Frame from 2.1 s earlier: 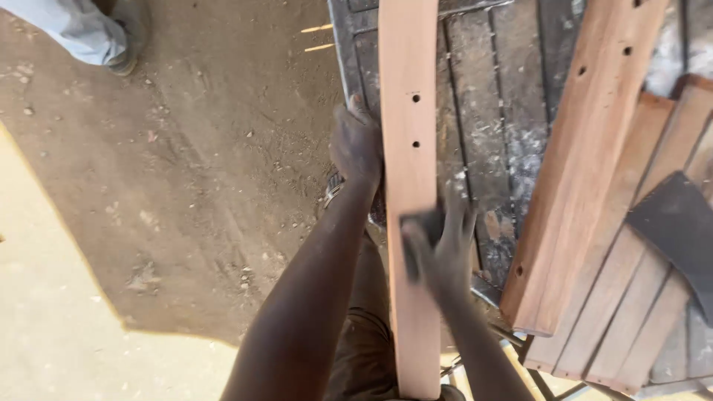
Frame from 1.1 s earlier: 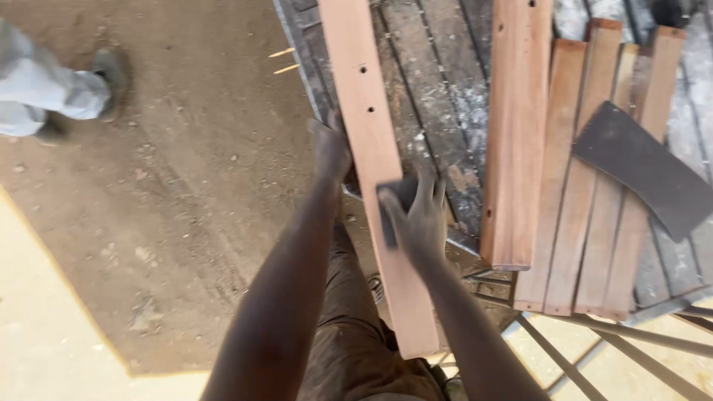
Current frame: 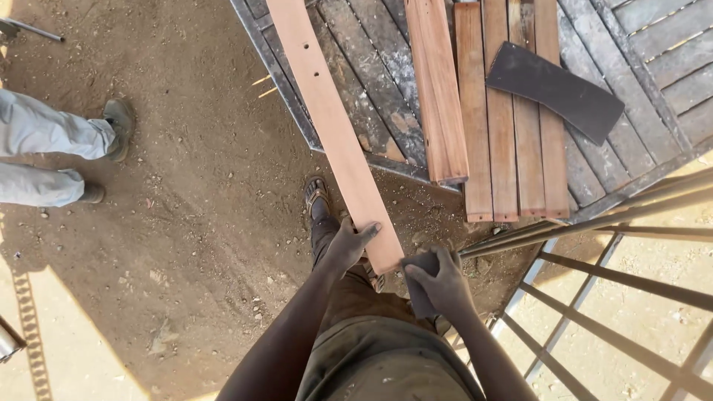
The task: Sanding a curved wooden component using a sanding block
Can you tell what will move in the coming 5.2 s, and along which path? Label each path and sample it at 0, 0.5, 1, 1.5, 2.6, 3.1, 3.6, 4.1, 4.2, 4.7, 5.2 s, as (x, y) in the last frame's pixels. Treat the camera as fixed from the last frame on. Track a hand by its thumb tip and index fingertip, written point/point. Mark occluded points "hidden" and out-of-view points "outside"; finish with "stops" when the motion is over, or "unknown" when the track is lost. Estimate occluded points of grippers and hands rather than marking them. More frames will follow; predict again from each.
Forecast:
dark sanding block: (423, 284) (424, 267) (419, 268) (381, 198) (360, 165) (353, 157) (343, 163) (344, 157) (342, 159) (300, 57) outside
curved wooden piece: (332, 123) (339, 133) (332, 109) (294, 6) outside stops
left hand: (379, 223)/(361, 220) (387, 230)/(369, 227) (379, 241)/(349, 229) (360, 248)/(371, 198) (349, 195)/(352, 166) (347, 179)/(343, 165) (344, 203)/(339, 177) (343, 177)/(344, 155) (340, 182)/(345, 158) (301, 85)/(299, 53) outside
right hand: (406, 266)/(424, 250) (415, 249)/(431, 232) (408, 253)/(434, 237) (381, 186)/(397, 160) (356, 205)/(360, 166) (342, 193)/(356, 161) (353, 186)/(355, 161) (355, 174)/(348, 148) (353, 176)/(346, 150) (313, 71)/(300, 54) outside

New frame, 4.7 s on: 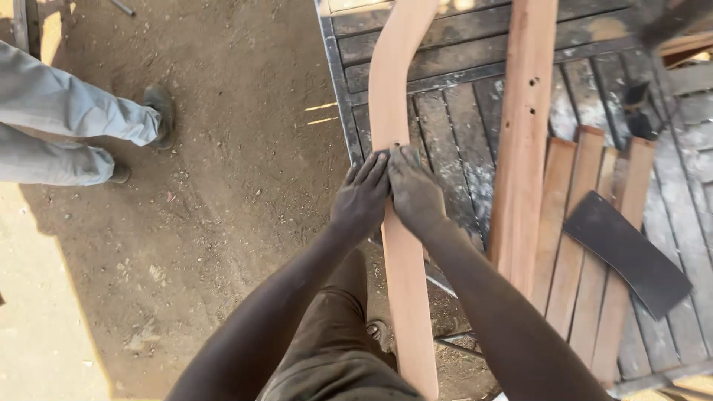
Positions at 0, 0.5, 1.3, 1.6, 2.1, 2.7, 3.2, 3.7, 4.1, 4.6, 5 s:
dark sanding block: (390, 167) (388, 56) (388, 151) (385, 143) (373, 69) (368, 87) (373, 78) (374, 79) (375, 78) (374, 69) (380, 94)
left hand: (383, 196)/(392, 166) (378, 86)/(386, 56) (379, 191)/(390, 153) (376, 178)/(389, 142) (352, 97)/(372, 62) (359, 124)/(367, 83) (355, 110)/(370, 78) (366, 64)/(366, 87) (360, 67)/(360, 82) (373, 50)/(375, 67) (376, 72)/(370, 99)
right hand: (398, 183)/(390, 162) (391, 73)/(386, 49) (389, 177)/(385, 148) (391, 167)/(384, 143) (380, 96)/(370, 65) (369, 113)/(364, 86) (373, 98)/(367, 66) (369, 97)/(368, 67) (373, 83)/(366, 56) (375, 90)/(372, 58) (383, 116)/(379, 76)

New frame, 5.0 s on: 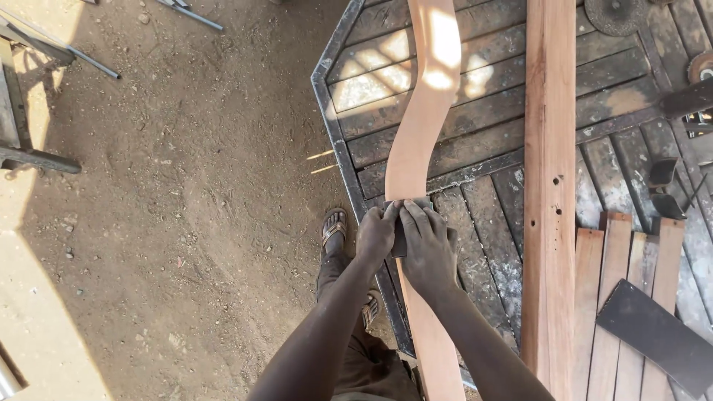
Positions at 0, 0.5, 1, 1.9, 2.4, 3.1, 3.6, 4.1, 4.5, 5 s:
dark sanding block: (403, 223) (406, 209) (384, 209) (403, 213) (406, 182) (412, 153) (420, 104) (411, 241) (409, 230) (420, 222)
left hand: (397, 201)/(391, 219) (400, 190)/(388, 206) (373, 187)/(365, 204) (391, 198)/(386, 218) (402, 165)/(388, 185) (401, 134)/(383, 147) (407, 89)/(380, 91) (398, 230)/(381, 240) (398, 219)/(377, 224) (410, 207)/(375, 184)
right hand: (409, 248)/(402, 209) (412, 232)/(404, 203) (389, 225)/(377, 197) (398, 246)/(397, 217) (394, 212)/(397, 181) (391, 187)/(399, 151) (399, 130)/(407, 94) (414, 278)/(402, 240) (408, 266)/(401, 236) (413, 252)/(408, 226)

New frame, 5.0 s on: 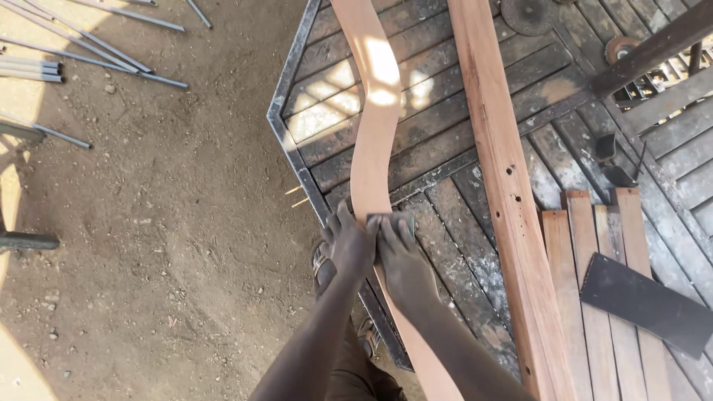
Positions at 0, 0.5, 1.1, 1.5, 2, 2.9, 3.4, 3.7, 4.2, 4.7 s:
dark sanding block: (390, 232) (389, 230) (384, 228) (380, 174) (380, 88) (392, 219) (396, 246) (402, 245) (398, 261) (405, 271)
left hand: (378, 219)/(342, 203) (377, 218)/(344, 199) (374, 217)/(340, 193) (369, 159)/(336, 139) (371, 70)/(340, 60) (382, 202)/(339, 173) (382, 227)/(342, 203) (385, 228)/(350, 200) (387, 252)/(345, 226) (395, 263)/(352, 235)
right hand: (389, 262)/(380, 238) (381, 263)/(379, 237) (378, 260)/(373, 231) (373, 198)/(366, 173) (364, 99)/(364, 102) (383, 245)/(380, 217) (380, 267)/(381, 243) (387, 268)/(388, 238) (391, 294)/(386, 263) (404, 304)/(391, 272)

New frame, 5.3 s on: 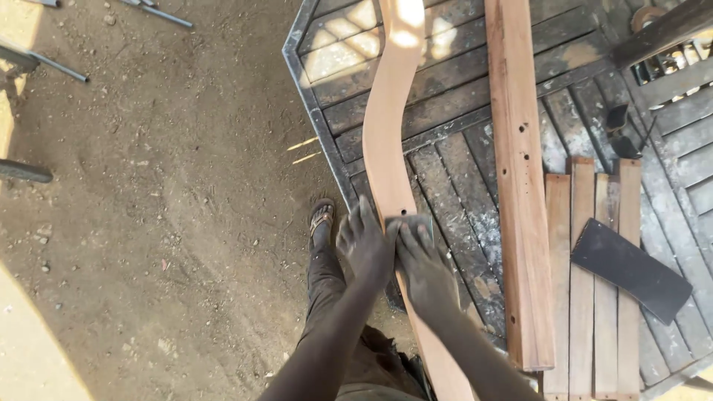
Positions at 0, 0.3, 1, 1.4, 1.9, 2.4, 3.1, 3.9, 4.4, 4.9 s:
dark sanding block: (409, 234) (412, 235) (427, 218) (442, 307) (426, 229) (411, 242) (401, 67) (388, 147) stops
left hand: (399, 227)/(362, 198) (404, 221)/(368, 189) (415, 200)/(373, 170) (434, 297)/(414, 247) (417, 217)/(382, 176) (404, 232)/(365, 194) (388, 48)/(370, 65) (378, 128)/(365, 146) (372, 131)/(365, 145) (369, 135)/(371, 153)
right hand: (408, 268)/(397, 239) (401, 266)/(400, 238) (417, 249)/(412, 214) (431, 344)/(430, 311) (418, 260)/(413, 231) (394, 274)/(398, 242) (390, 91)/(385, 62) (384, 181)/(373, 153) (380, 181)/(371, 152) (387, 176)/(373, 147)

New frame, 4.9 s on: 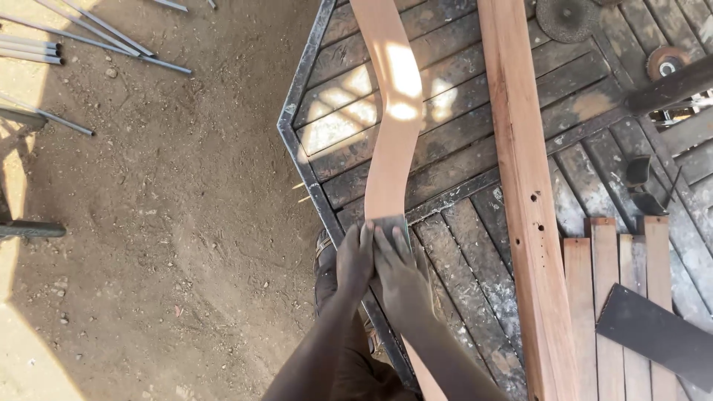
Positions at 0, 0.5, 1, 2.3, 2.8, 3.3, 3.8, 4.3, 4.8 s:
dark sanding block: (388, 235) (387, 253) (390, 241) (406, 74) (402, 133) (408, 284) (417, 261) (401, 255) (411, 213)
curved wooden piece: (391, 165) (391, 165) (391, 165) (388, 155) (384, 175) (393, 221) (389, 229) (382, 217) (383, 216)
left hand: (367, 225)/(370, 238) (371, 238)/(370, 254) (380, 227)/(361, 235) (390, 65)/(365, 56) (401, 122)/(377, 145) (400, 268)/(359, 258) (363, 209)/(360, 217) (352, 168)/(346, 149) (358, 164)/(352, 150)
right hand: (388, 271)/(371, 239) (389, 290)/(375, 255) (377, 282)/(376, 247) (390, 91)/(391, 68) (375, 152)/(390, 116) (386, 312)/(401, 280) (394, 278)/(399, 253) (388, 277)/(379, 240) (396, 232)/(391, 200)

